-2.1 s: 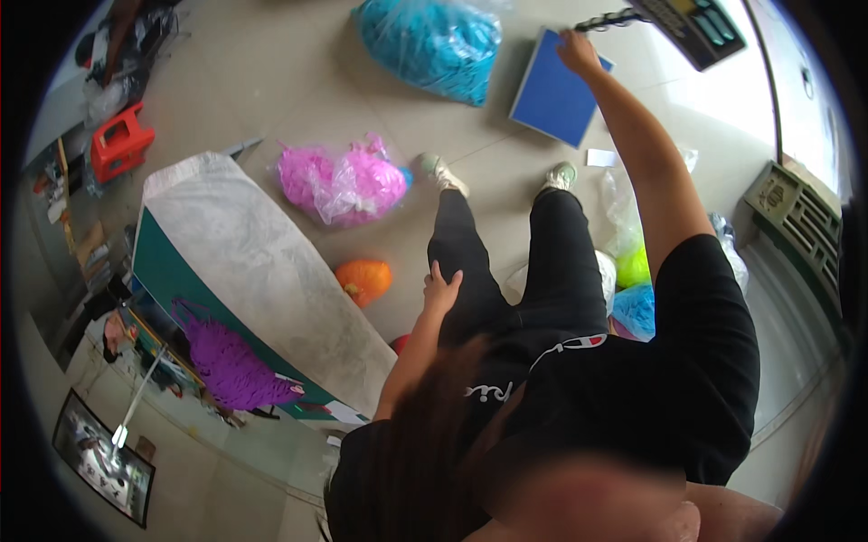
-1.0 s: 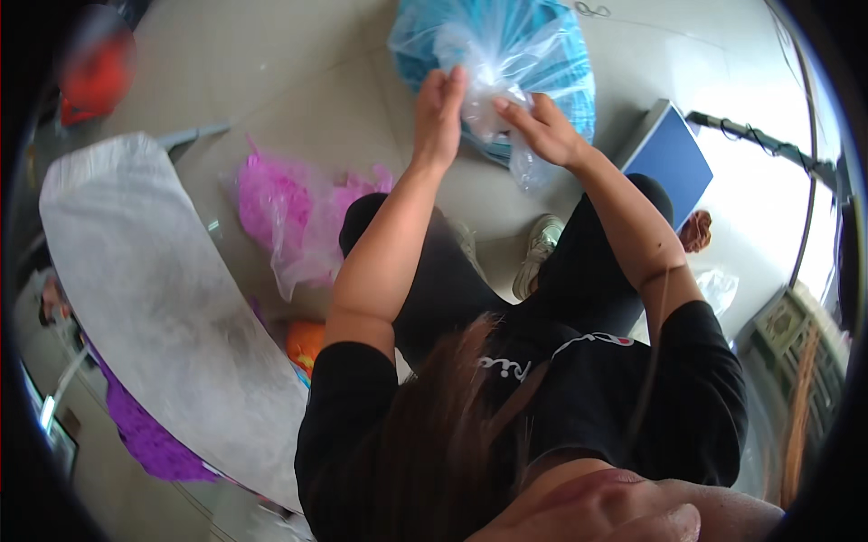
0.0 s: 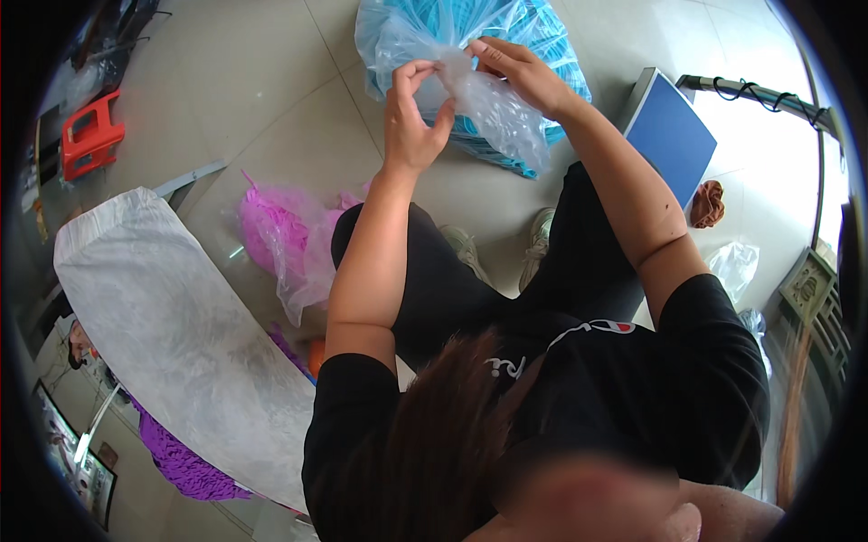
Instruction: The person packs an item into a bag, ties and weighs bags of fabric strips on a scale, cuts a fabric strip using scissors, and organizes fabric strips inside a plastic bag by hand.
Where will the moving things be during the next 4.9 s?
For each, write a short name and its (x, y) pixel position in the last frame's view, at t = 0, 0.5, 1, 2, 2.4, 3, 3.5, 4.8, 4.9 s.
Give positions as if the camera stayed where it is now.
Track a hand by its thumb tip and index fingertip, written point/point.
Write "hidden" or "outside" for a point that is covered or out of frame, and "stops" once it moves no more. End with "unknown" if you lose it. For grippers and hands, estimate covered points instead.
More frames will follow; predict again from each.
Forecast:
clear plastic bag of turquoise strips: (468, 70) (474, 74) (491, 70) (520, 74) (515, 60) (494, 58) (500, 60) (482, 76) (482, 82)
bunch of turquoise fabric strips: (468, 70) (470, 71) (482, 64) (490, 62) stops
left hand: (451, 105)/(438, 65) (514, 122)/(509, 64) (490, 76)/(486, 62) (381, 41)/(378, 36) (446, 50)/(440, 32) (439, 62)/(442, 43) (327, 48)/(338, 14) (432, 78)/(450, 52) (466, 97)/(473, 73)
right hand: (476, 49)/(469, 62) (513, 79)/(528, 85) (503, 219)/(524, 219) (624, 68)/(643, 81) (556, 71)/(570, 32) (608, 58)/(579, 59) (734, 158)/(733, 141) (514, 64)/(521, 48) (530, 125)/(533, 116)

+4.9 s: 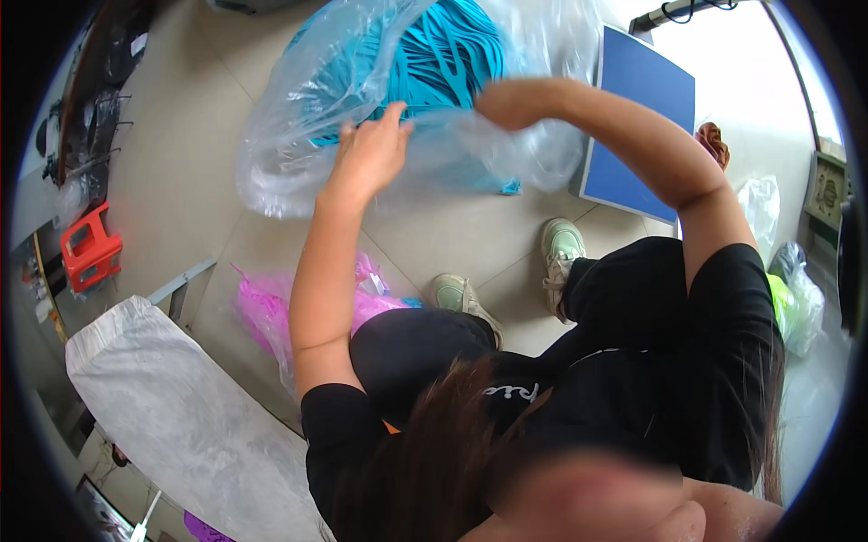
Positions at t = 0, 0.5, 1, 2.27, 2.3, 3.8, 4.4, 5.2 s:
clear plastic bag of turquoise strips: (414, 102) (451, 116) (453, 118) (451, 125) (451, 125) (448, 131) (441, 116) (441, 116)
bunch of turquoise fabric strips: (420, 68) (420, 68) (457, 85) (471, 94) (471, 94) (458, 96) (468, 89) (454, 93)
left hand: (402, 125)/(403, 96) (425, 15)/outside (466, 128)/(461, 116) (439, 143)/(467, 146) (438, 144)/(466, 147) (376, 64)/(334, 5) (388, 85)/(398, 73) (467, 115)/(473, 116)
right hand: (490, 132)/(492, 122) (561, 110)/(562, 110) (521, 107)/(522, 110) (486, 100)/(527, 84) (489, 98)/(527, 84) (521, 84)/(517, 88) (511, 121)/(516, 103) (499, 119)/(504, 105)

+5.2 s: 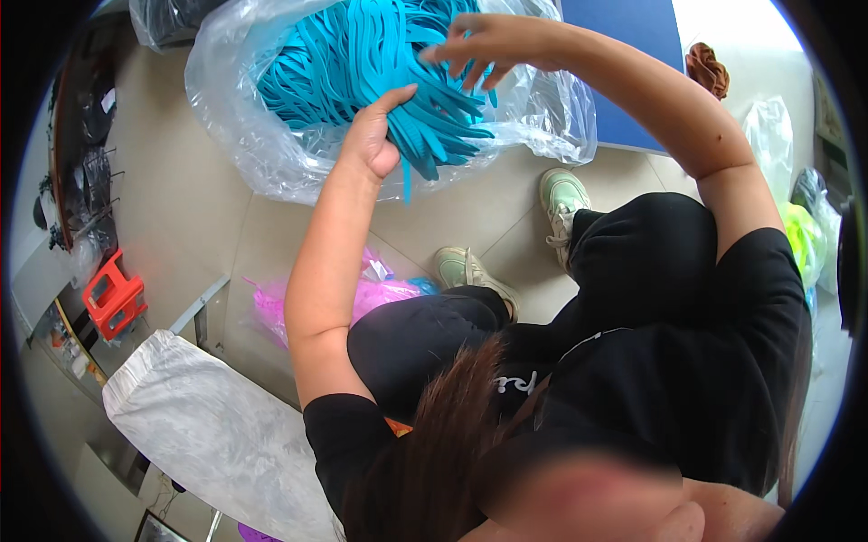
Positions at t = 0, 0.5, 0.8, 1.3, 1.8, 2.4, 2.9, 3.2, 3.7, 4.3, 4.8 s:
clear plastic bag of turquoise strips: (391, 92) (391, 92) (387, 94) (399, 83) (398, 88) (405, 89) outside stops
bunch of turquoise fabric strips: (382, 68) (389, 77) (381, 74) (415, 81) stops
single turquoise fabric strip: hidden hidden hidden hidden hidden hidden hidden hidden (364, 102) outside outside
left hand: (412, 86)/(423, 84) (426, 117)/(425, 111) (424, 132)/(415, 114) (419, 132)/(406, 127) outside outside outside (350, 11)/(365, 18) (327, 98)/(362, 87) outside outside
right hand: (437, 81)/(452, 65) (445, 35)/(446, 31) outside (403, 18)/(397, 17) (400, 12)/(403, 2) outside outside (411, 48)/(429, 41) (467, 11)/(463, 21) unknown

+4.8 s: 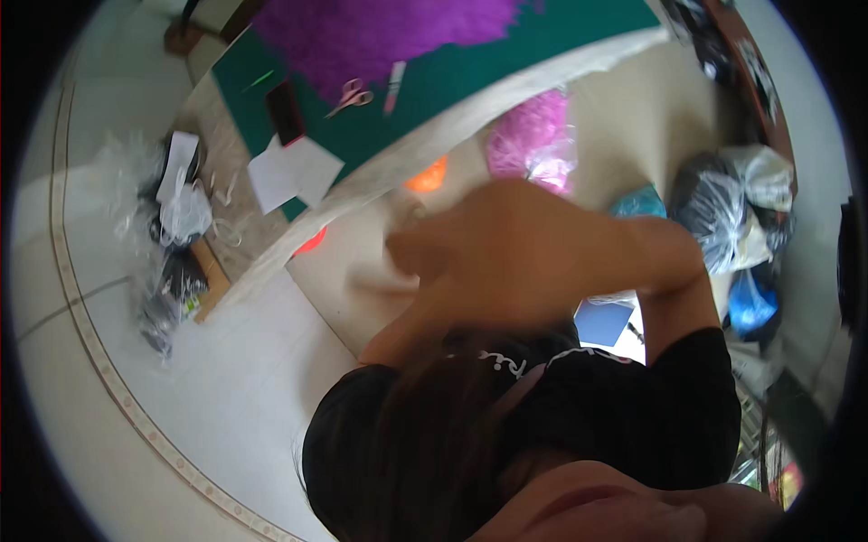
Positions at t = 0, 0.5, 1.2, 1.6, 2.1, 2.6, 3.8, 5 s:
single turquoise fabric strip: (521, 238) (261, 204) (233, 185) (234, 187) (231, 193) (231, 193) (283, 161) (303, 211)
pink-handled scissors: (349, 98) (362, 100) (277, 149) (279, 153) (281, 160) (282, 109) (304, 125) (352, 128)
left hand: (509, 232)/(517, 227) (268, 204)/(265, 194) (227, 183)/(238, 172) (225, 183)/(241, 172) (220, 190)/(238, 176) (224, 190)/(243, 177) (267, 162)/(293, 152) (277, 216)/(298, 187)
right hand: (411, 257)/(381, 244) (370, 93)/(362, 86) (321, 144)/(265, 127) (319, 149)/(268, 132) (322, 157)/(264, 139) (296, 147)/(268, 114) (297, 157)/(302, 123) (347, 137)/(356, 123)

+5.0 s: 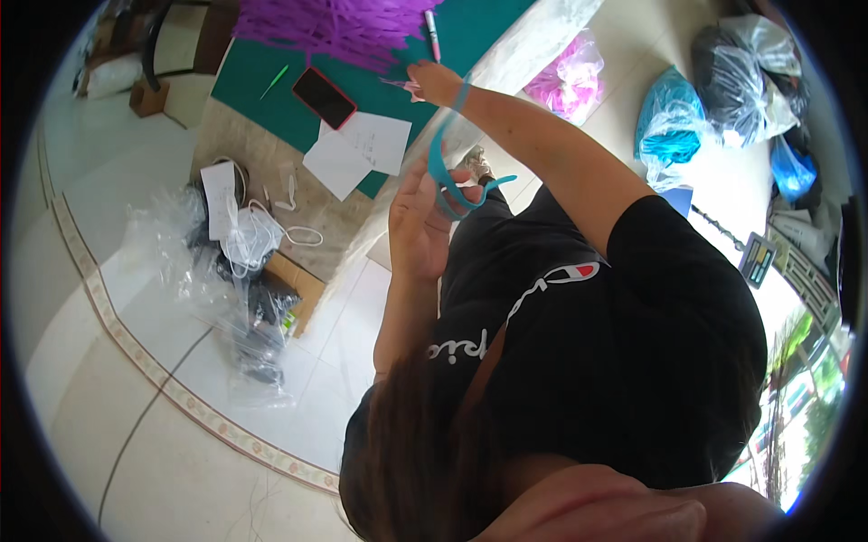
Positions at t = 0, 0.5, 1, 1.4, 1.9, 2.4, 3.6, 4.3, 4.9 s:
bunch of turquoise fabric strips: (671, 144) (671, 144) (671, 144) (671, 144) (671, 144) (679, 141) (680, 142) (683, 146) (688, 150)
single turquoise fabric strip: (442, 169) (566, 149) (674, 200) (663, 173) (669, 145) hidden hidden hidden hidden
left hand: (420, 181)/(421, 148) (582, 156)/(574, 130) (639, 211)/(636, 206) (644, 183)/(641, 186) (654, 154)/(663, 146) (671, 123)/(675, 116) (677, 143)/(672, 146) stops
right hand: (407, 96)/(410, 80) (567, 88)/(534, 121) (717, 192)/(715, 190) (689, 159)/(686, 160) (697, 134)/(697, 136) (656, 136)/(661, 155) (669, 146)/(665, 152) (665, 142)/(661, 147) (664, 141)/(665, 143)

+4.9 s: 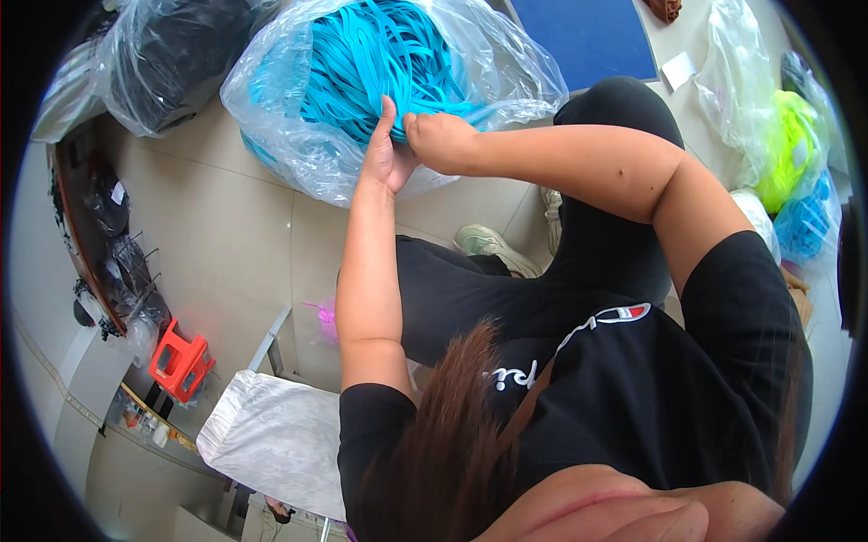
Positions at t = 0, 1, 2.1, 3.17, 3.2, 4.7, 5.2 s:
bunch of turquoise fabric strips: (380, 68) (380, 78) (387, 69) (368, 73) (365, 75) (337, 92) (369, 79)
left hand: (381, 98)/(413, 115) (362, 112)/(348, 99) (411, 81)/(432, 77) (372, 115)/(377, 114) (372, 115)/(377, 112) (263, 129)/(273, 144) (335, 176)/(324, 136)
right hand: (418, 143)/(418, 129) (417, 81)/(427, 81) (448, 66)/(458, 57) (407, 88)/(406, 63) (401, 94)/(399, 71) (376, 83)/(384, 60) (358, 132)/(364, 141)

